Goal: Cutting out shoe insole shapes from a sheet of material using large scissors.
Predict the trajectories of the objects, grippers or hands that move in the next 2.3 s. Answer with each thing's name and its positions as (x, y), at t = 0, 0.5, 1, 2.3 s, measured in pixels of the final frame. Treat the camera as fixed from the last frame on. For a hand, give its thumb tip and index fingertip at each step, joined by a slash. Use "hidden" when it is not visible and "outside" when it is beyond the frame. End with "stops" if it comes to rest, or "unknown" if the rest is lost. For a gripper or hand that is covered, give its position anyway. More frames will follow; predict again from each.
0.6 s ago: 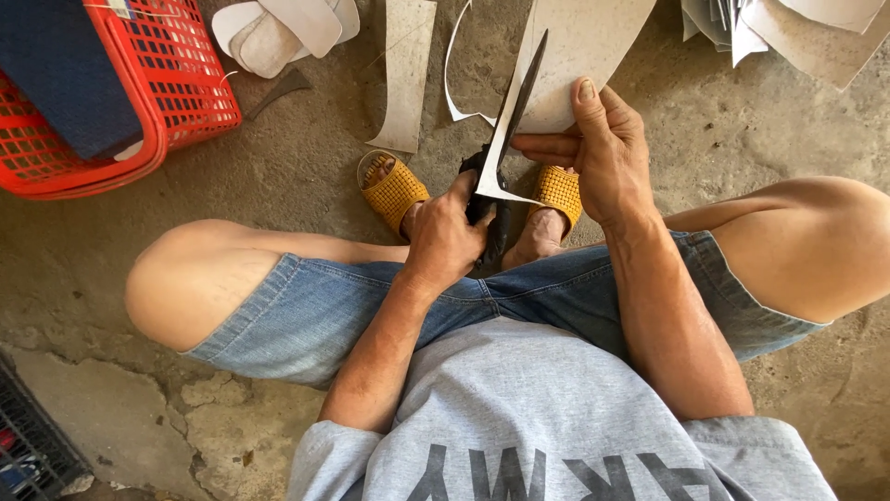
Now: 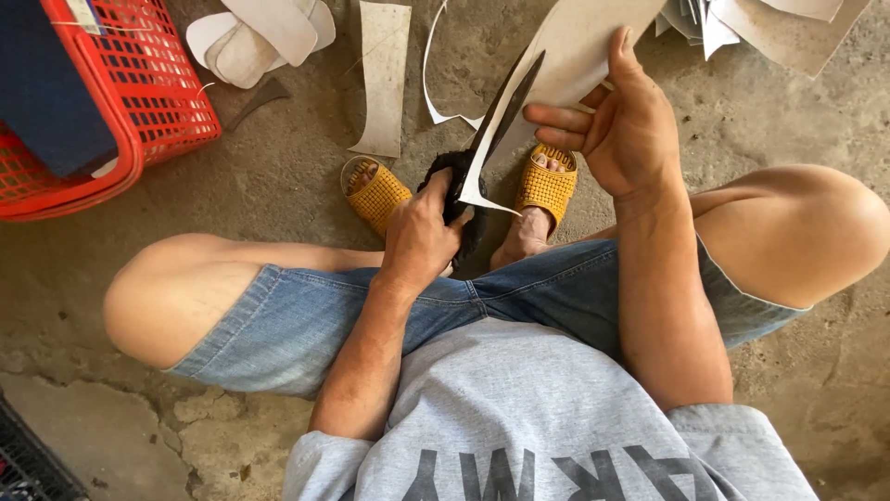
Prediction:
right hand: (620, 39)/(568, 46) (597, 54)/(566, 65) (590, 58)/(555, 76) (593, 63)/(555, 71)

